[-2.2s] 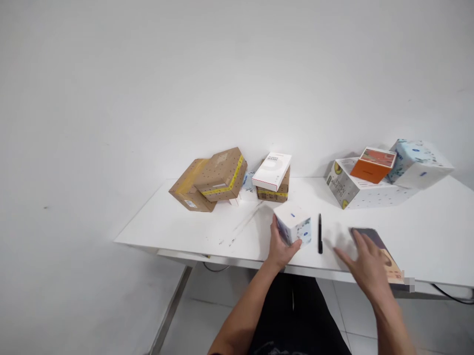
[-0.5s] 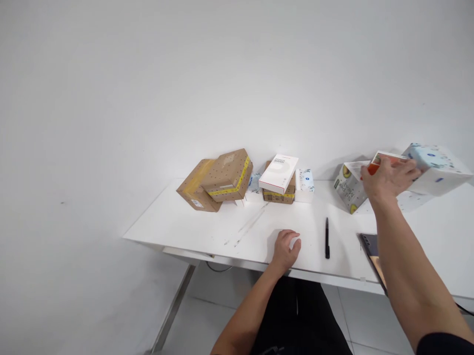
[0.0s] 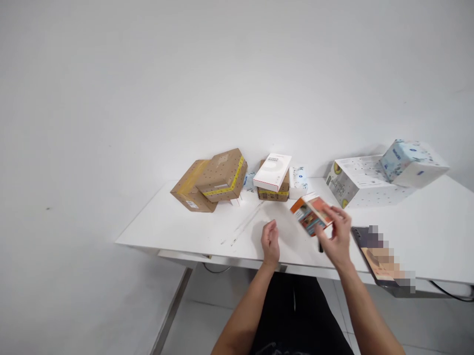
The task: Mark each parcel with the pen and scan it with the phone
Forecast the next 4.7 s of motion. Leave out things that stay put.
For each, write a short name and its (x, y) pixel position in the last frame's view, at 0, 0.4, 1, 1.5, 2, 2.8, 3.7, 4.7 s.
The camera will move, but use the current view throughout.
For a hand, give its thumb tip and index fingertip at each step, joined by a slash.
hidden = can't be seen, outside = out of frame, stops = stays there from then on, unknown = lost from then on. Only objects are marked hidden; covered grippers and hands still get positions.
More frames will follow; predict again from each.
small orange and green box: (312, 215) (293, 237) (290, 231) (290, 228) (290, 230) (293, 226) (300, 228) (302, 229)
black pen: (321, 246) (321, 246) (321, 246) (321, 246) (321, 246) (321, 246) (318, 221) (348, 233)
left hand: (274, 228)/(275, 222) (279, 232)/(281, 225) (266, 233)/(275, 225) (268, 230)/(275, 223) (268, 231)/(275, 223) (272, 230)/(278, 222) (292, 243)/(283, 222) (296, 246)/(296, 233)
right hand: (317, 224)/(324, 208) (297, 252)/(307, 229) (308, 233)/(307, 229) (298, 245)/(302, 231) (299, 246)/(301, 232) (306, 240)/(308, 229) (317, 237)/(313, 225) (342, 229)/(341, 229)

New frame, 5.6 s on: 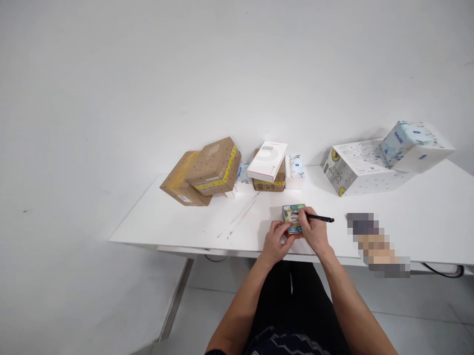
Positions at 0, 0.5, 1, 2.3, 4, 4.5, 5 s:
small orange and green box: (293, 218) (293, 218) (293, 218) (297, 220) (304, 215) (303, 214) (284, 215)
smartphone in a picture case: hidden hidden hidden (367, 232) (291, 234) (291, 235) (302, 233)
left hand: (293, 236)/(291, 224) (292, 236)/(291, 224) (292, 237)/(291, 224) (291, 236)/(290, 223) (281, 228)/(288, 227) (274, 224)/(286, 228) (287, 232)/(289, 224)
right hand: (301, 211)/(298, 215) (299, 211)/(297, 216) (304, 210)/(301, 214) (352, 230)/(372, 226) (300, 224)/(283, 227) (299, 225)/(282, 226) (311, 223)/(291, 221)

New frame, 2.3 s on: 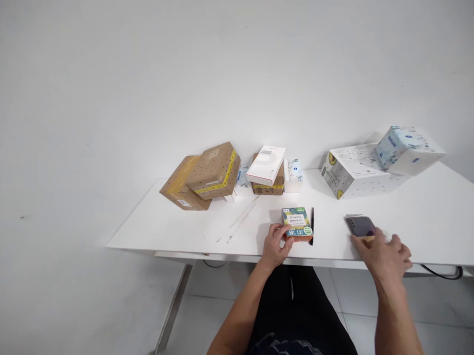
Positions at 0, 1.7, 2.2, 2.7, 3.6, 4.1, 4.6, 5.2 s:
small orange and green box: (297, 223) (304, 218) (303, 218) (284, 218) (297, 224) (305, 211) (295, 160) (295, 160)
smartphone in a picture case: (367, 235) (291, 237) (291, 238) (303, 236) (377, 245) stops
left hand: (291, 239)/(290, 226) (281, 231)/(288, 230) (274, 227)/(286, 231) (287, 235)/(289, 227) (284, 241)/(286, 222) (278, 237)/(278, 220) (278, 236)/(280, 224) (279, 234)/(286, 229)
right hand: (352, 233)/(372, 229) (300, 227)/(283, 230) (299, 228)/(282, 229) (311, 226)/(291, 224) (300, 239)/(309, 219) (307, 216)/(314, 205) (290, 167)/(296, 156) (391, 150)/(454, 136)

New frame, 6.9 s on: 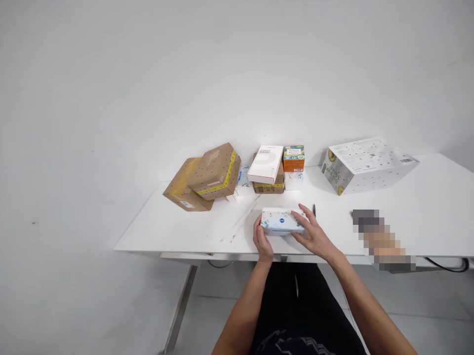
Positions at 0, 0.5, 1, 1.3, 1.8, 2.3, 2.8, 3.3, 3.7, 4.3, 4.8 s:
light blue floral tissue pack: (283, 221) (283, 223) (284, 220) (285, 219) (287, 220) (288, 228) (286, 226) (286, 224) (277, 221) (306, 216) (304, 215)
left hand: (257, 226)/(259, 216) (263, 225)/(262, 217) (258, 227)/(259, 220) (263, 224)/(261, 219) (264, 230)/(261, 223) (260, 228)/(264, 219) (260, 232)/(259, 219) (259, 232)/(259, 219) (267, 237)/(266, 219) (294, 236)/(271, 208) (297, 235)/(276, 206)
right hand: (295, 233)/(292, 213) (303, 225)/(303, 214) (309, 233)/(305, 226) (308, 229)/(306, 223) (311, 229)/(308, 220) (313, 227)/(310, 218) (311, 232)/(309, 222) (305, 235)/(306, 221) (295, 238)/(296, 222) (311, 230)/(311, 226) (312, 230)/(309, 226)

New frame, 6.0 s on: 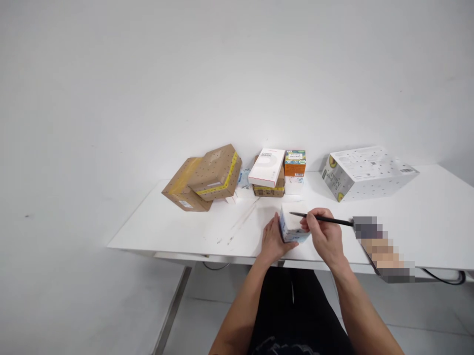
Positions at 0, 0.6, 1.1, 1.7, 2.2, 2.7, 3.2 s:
black pen: (322, 218) (316, 217) (323, 224) (324, 231) stops
smartphone in a picture case: (379, 248) (379, 248) (379, 248) (372, 238) (355, 254) (307, 253) (321, 248)
right hand: (309, 215)/(307, 217) (304, 213)/(305, 217) (327, 227)/(318, 214) (357, 236)/(375, 231) (368, 243)/(344, 231) (317, 234)/(287, 232) (333, 233)/(302, 228)

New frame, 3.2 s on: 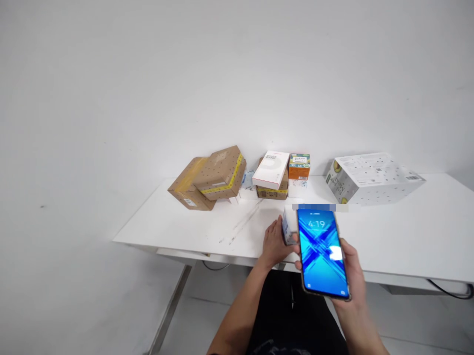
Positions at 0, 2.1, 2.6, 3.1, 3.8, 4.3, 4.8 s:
smartphone in a picture case: (323, 250) (389, 260) stops
light blue floral tissue pack: (290, 223) (329, 179) stops
large white avocado-print box: (371, 178) (380, 178) (364, 221) (295, 230) (311, 230) (308, 233) (311, 234)
left hand: (297, 244)/(281, 217) (359, 189)/(349, 181) (288, 242)/(288, 230) (244, 243)/(249, 229) (256, 242)/(251, 223) (250, 243)/(249, 229) (253, 241)/(251, 229)
right hand: (336, 236)/(304, 230) (405, 179)/(410, 185) (367, 259)/(390, 249) (336, 256)/(329, 248) (339, 253)/(335, 231) (340, 259)/(331, 245) (336, 256)/(329, 241)

